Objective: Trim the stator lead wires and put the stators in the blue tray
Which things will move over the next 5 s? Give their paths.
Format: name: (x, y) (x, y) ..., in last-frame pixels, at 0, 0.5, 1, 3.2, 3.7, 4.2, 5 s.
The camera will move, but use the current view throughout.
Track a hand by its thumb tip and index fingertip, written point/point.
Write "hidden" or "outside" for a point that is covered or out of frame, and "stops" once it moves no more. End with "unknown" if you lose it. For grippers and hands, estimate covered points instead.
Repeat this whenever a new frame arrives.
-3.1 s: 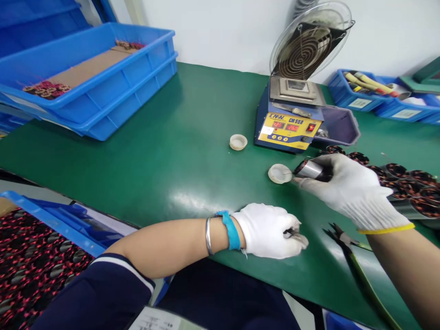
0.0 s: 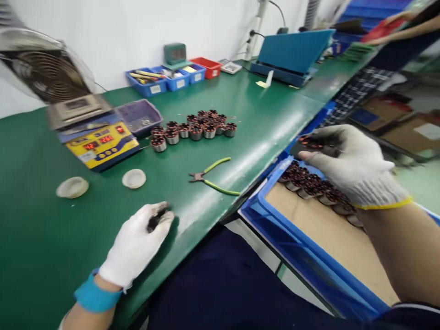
copper-wound metal stator: (313, 147) (337, 206) hidden hidden hidden hidden hidden
copper-wound metal stator: (158, 143) (158, 143) (158, 143) (155, 243) (145, 240) (135, 237) (163, 208)
right hand: (298, 155)/(308, 139) (326, 202)/(333, 209) (205, 168)/(200, 149) (146, 238)/(148, 230) unknown

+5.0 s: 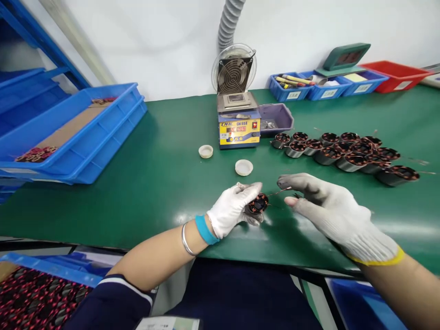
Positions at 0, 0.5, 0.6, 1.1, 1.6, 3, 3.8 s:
copper-wound metal stator: (256, 204) (280, 224) (280, 217) (279, 227) (273, 211) (271, 229) (266, 206)
left hand: (265, 181)/(261, 192) (242, 176)/(241, 195) (252, 182)/(261, 203) (260, 187)/(274, 208) (272, 195)/(260, 190) (274, 194)/(271, 216) (265, 205)/(277, 197)
right hand: (282, 196)/(278, 187) (288, 211)/(291, 214) (289, 214)/(290, 215) (294, 216)/(292, 214) (304, 193)/(308, 198) (291, 219)/(290, 225) (314, 181)/(314, 185)

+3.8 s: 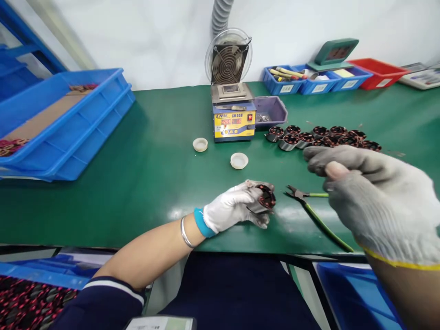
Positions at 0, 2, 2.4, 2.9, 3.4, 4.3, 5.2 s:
copper-wound metal stator: (261, 199) (270, 231) (253, 188) (270, 195) (277, 201) (260, 155) (250, 80)
left hand: (262, 197)/(272, 190) (252, 201)/(256, 200) (248, 175)/(253, 172) (260, 176)/(270, 191) (268, 190)/(260, 181) (277, 233)/(272, 205) (278, 235)/(268, 216)
right hand: (310, 172)/(309, 176) (293, 217)/(287, 213) (262, 205)/(266, 185) (259, 196)/(263, 179) (265, 209)/(269, 188) (249, 162)/(257, 149) (242, 90)/(249, 73)

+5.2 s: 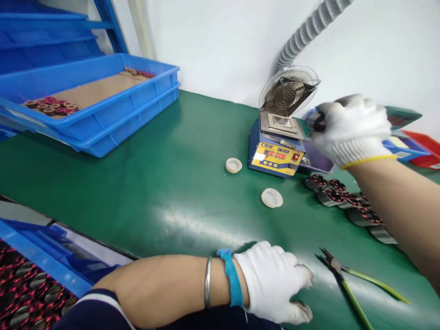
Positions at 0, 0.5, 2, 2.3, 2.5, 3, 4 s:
copper-wound metal stator: (319, 122) (304, 103) hidden hidden hidden hidden hidden
copper-wound metal stator: (329, 197) (329, 197) (329, 197) (329, 197) (329, 197) (329, 197) (271, 225)
left hand: (318, 319)/(302, 282) (309, 303)/(295, 279) unknown
right hand: (307, 128)/(318, 114) (289, 105)/(303, 102) unknown

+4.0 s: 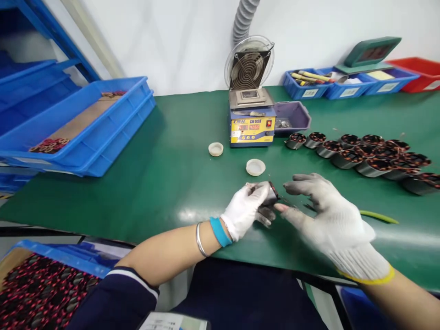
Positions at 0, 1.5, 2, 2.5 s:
copper-wound metal stator: (267, 193) (239, 196) (263, 204) (249, 187)
right hand: (278, 200)/(284, 189) (309, 203)/(299, 193) (344, 196)/(335, 201) (276, 210)/(273, 198)

